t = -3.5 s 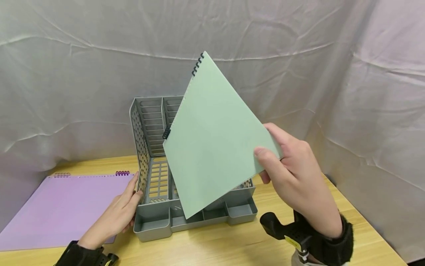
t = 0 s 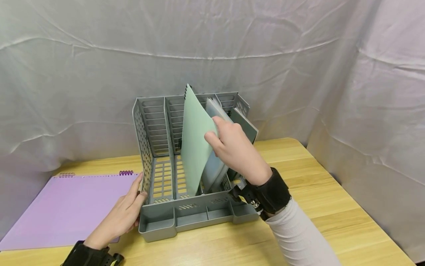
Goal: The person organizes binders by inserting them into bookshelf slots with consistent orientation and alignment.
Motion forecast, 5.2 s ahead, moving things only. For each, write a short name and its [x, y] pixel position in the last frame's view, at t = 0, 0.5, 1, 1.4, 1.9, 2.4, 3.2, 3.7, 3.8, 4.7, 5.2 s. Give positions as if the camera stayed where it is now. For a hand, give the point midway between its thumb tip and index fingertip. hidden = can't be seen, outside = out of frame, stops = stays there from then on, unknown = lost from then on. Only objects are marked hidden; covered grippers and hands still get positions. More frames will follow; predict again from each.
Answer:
left hand: [147, 180] [147, 180] [147, 180] [147, 180] [147, 180] [147, 180] [147, 181] [145, 179] [144, 179] [122, 180] [104, 183]
right hand: [215, 136] [216, 135] [217, 132] [213, 131] [211, 131] [208, 124] [208, 122] [203, 131] [200, 135] [161, 185] [134, 220]

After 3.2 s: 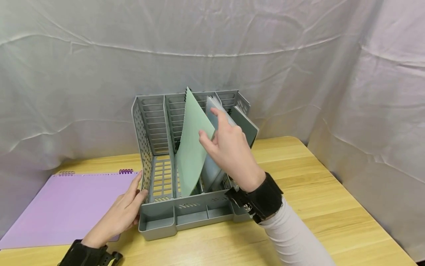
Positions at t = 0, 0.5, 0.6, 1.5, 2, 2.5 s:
left hand: [147, 180] [145, 178] [144, 178] [121, 179] [103, 182] [86, 180]
right hand: [208, 120] [203, 130] [200, 134] [160, 184] [134, 219] [118, 247]

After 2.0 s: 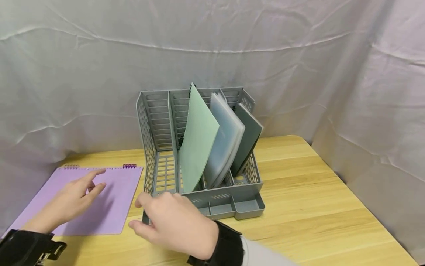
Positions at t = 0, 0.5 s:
left hand: [107, 176] [90, 175]
right hand: [137, 214] [121, 240]

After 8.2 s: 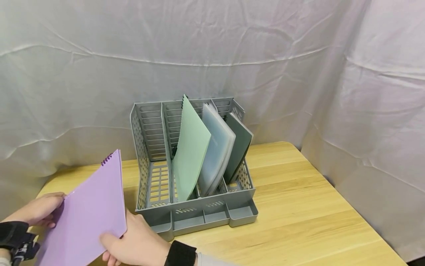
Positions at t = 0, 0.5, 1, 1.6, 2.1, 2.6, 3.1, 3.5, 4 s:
purple spiral binder: [86, 219] [94, 211] [110, 204] [127, 197] [141, 192] [148, 188] [154, 184] [159, 182] [169, 178]
right hand: [103, 233] [113, 222] [130, 214] [142, 202] [151, 197] [161, 198] [171, 197] [179, 199] [186, 195]

